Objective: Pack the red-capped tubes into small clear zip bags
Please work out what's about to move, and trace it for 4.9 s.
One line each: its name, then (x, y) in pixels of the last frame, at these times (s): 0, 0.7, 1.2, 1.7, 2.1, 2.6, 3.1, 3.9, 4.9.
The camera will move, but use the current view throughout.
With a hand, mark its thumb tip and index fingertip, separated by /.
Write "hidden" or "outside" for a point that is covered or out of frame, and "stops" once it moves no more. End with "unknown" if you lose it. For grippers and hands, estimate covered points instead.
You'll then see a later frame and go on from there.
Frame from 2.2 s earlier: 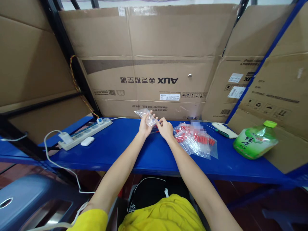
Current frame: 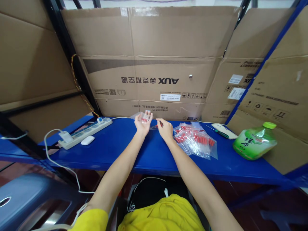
small clear zip bag: (141, 118) (134, 118) (131, 118) (145, 118) (148, 118) (147, 118) (144, 119) (136, 118) (131, 119)
thin red-capped tube: hidden (156, 127) (153, 120) (151, 120) (151, 121) (148, 120) (145, 120) hidden hidden
left hand: (141, 114)/(142, 113) (133, 114)/(134, 113) (131, 114)/(132, 114) (146, 115)/(147, 114) (152, 117)/(152, 115) (149, 117)/(151, 114) (146, 117)/(146, 116) (138, 116)/(138, 114) (132, 115)/(132, 115)
right hand: (158, 122)/(156, 119) (164, 129)/(161, 128) (159, 121)/(157, 121) (156, 124)/(153, 121) (158, 123)/(157, 122) (156, 123)/(154, 122) (159, 124)/(154, 119) (161, 129)/(160, 128) (158, 133)/(157, 132)

